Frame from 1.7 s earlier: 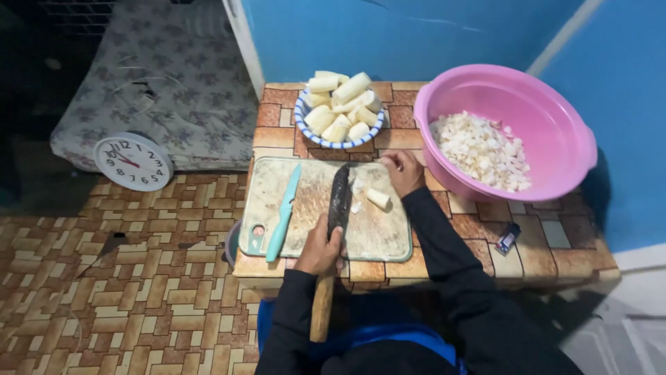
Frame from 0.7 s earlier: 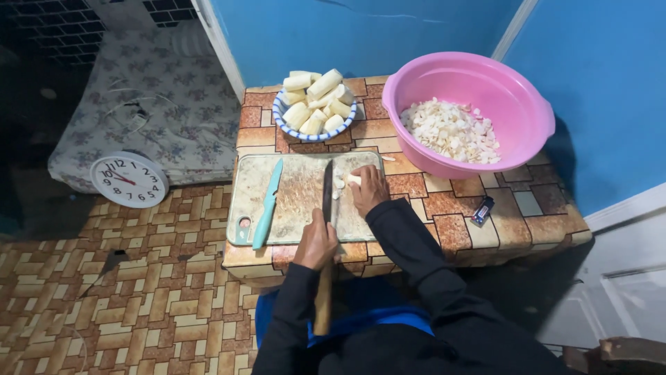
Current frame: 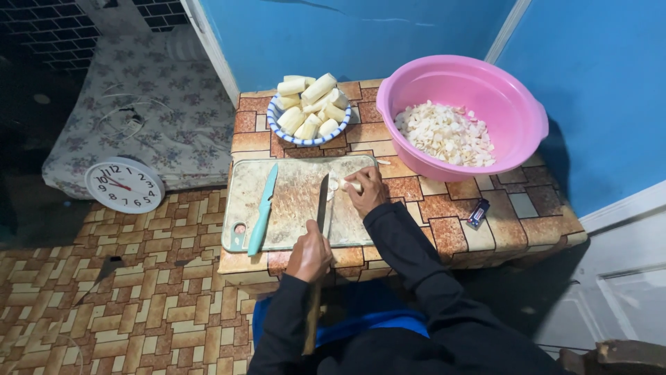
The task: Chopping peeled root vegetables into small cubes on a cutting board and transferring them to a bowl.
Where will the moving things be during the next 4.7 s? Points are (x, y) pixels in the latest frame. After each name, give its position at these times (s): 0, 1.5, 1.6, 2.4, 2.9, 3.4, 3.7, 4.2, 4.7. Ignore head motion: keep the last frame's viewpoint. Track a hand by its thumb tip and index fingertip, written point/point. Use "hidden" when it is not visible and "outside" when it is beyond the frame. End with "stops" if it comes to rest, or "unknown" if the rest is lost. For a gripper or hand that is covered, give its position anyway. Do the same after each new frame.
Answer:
large dark knife with wooden handle: (319, 225) (337, 212) (338, 210) stops
left hand: (325, 240)/(321, 237) (333, 236)/(329, 226) (334, 233)/(330, 223) (333, 232)/(333, 225) (331, 235)/(331, 227) (334, 221)/(333, 210) (336, 220)/(333, 204) (339, 217)/(336, 214) (340, 232)/(338, 225)

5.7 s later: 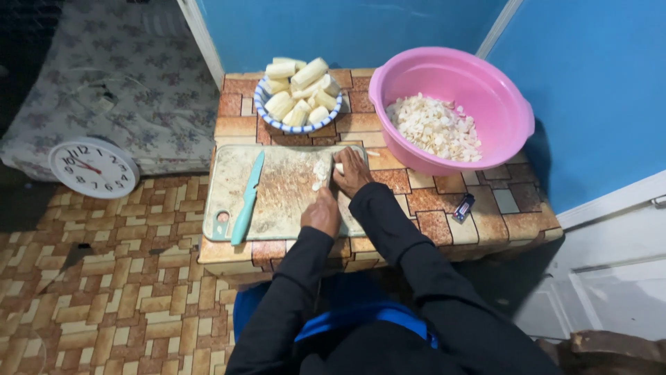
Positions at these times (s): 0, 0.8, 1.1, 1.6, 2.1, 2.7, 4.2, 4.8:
left hand: (329, 204)/(326, 199) (322, 213)/(321, 211) (324, 219)/(322, 212) (329, 202)/(327, 200) (323, 215)/(323, 213) (328, 203)/(326, 200) stops

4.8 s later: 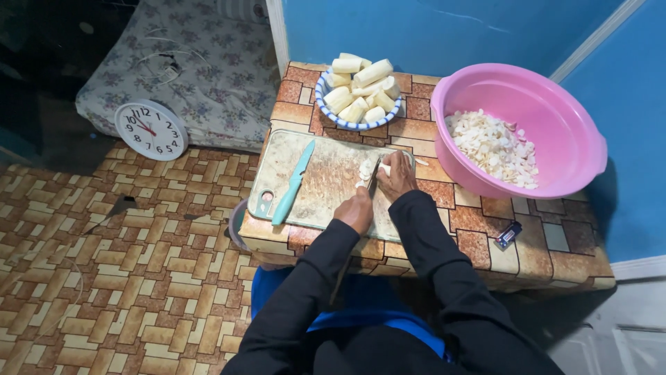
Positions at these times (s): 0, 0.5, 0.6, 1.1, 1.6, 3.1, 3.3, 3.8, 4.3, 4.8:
left hand: (364, 203)/(363, 203) (359, 216)/(356, 204) (359, 217)/(356, 205) (363, 217)/(364, 210) (363, 215)/(364, 211) (361, 213)/(362, 207) (364, 206)/(364, 200) (372, 193)/(368, 189) (363, 210)/(361, 199) (370, 201)/(368, 197)

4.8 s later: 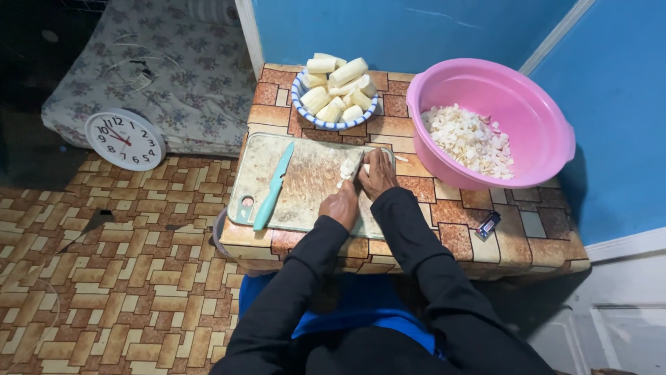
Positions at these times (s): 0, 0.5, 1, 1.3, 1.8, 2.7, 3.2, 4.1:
left hand: (349, 200)/(347, 196) (342, 210)/(342, 207) (346, 198)/(345, 195) (342, 203)/(342, 200) (339, 212)/(340, 208) (353, 191)/(350, 186) (352, 189)/(351, 184) (339, 198)/(339, 196)

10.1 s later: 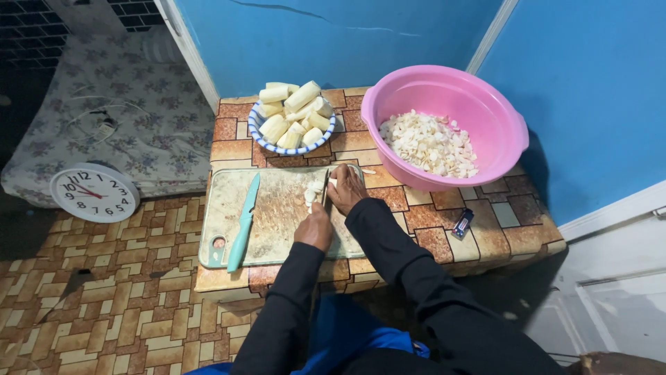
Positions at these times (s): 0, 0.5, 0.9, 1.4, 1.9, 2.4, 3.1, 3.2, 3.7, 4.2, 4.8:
large dark knife with wooden handle: (324, 203) (322, 209) (320, 216) (322, 212) (326, 201) (327, 201) (321, 216) (321, 216) (323, 206) (322, 214) (321, 206)
left hand: (322, 219)/(320, 217) (318, 224)/(318, 222) (320, 240)/(317, 231) (319, 234)/(320, 229) (325, 217)/(323, 215) (327, 218)/(324, 215) (317, 235)/(318, 232) (317, 237)/(318, 233) (325, 224)/(321, 220) (316, 236)/(316, 230) (318, 226)/(317, 221)

